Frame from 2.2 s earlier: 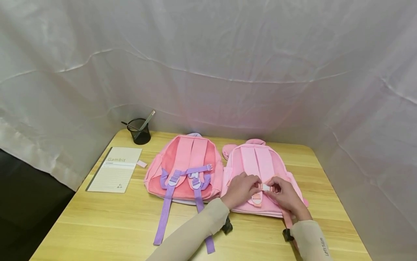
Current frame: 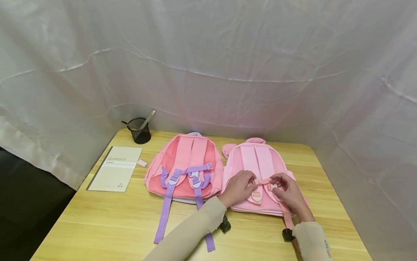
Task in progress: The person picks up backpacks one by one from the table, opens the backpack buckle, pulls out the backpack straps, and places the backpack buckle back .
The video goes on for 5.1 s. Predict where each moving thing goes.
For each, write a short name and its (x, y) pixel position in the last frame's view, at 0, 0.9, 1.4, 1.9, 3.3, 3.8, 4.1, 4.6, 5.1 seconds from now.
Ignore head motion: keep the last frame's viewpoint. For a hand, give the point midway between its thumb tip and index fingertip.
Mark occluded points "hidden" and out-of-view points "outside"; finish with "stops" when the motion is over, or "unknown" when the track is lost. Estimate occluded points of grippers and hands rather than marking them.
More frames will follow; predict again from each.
right hand: (272, 183) (262, 182) (261, 183) (261, 181) (260, 180) (259, 181) (261, 181) (260, 181) (263, 183)

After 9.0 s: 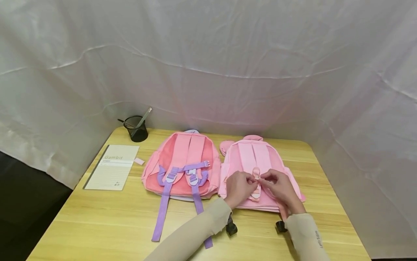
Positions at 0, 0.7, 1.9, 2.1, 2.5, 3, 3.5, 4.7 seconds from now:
right hand: (260, 179) (261, 177) (262, 175) (262, 174) (262, 173) (262, 172) (263, 170) (263, 168)

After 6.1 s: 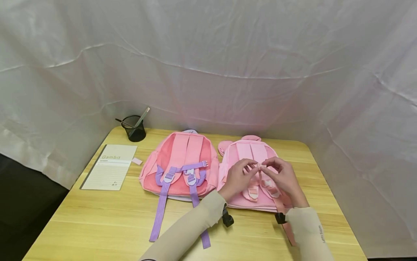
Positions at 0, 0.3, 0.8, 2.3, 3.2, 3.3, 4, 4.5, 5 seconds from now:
left hand: (259, 166) (257, 165) (255, 165) (252, 166) (255, 169) (256, 171) (255, 176) stops

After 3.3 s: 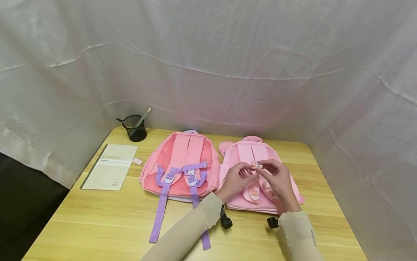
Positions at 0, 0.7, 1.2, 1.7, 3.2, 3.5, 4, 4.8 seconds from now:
pink backpack chest strap with buckle: (255, 167) (255, 167) (256, 168) (255, 168) (266, 178) (268, 178) (270, 180) (273, 182)
left hand: (257, 173) (256, 177) (256, 179) (255, 180) (247, 172) (249, 176) (252, 179) (251, 181)
right hand: (259, 165) (258, 165) (259, 162) (258, 163) (276, 165) (282, 166) (289, 170) (296, 181)

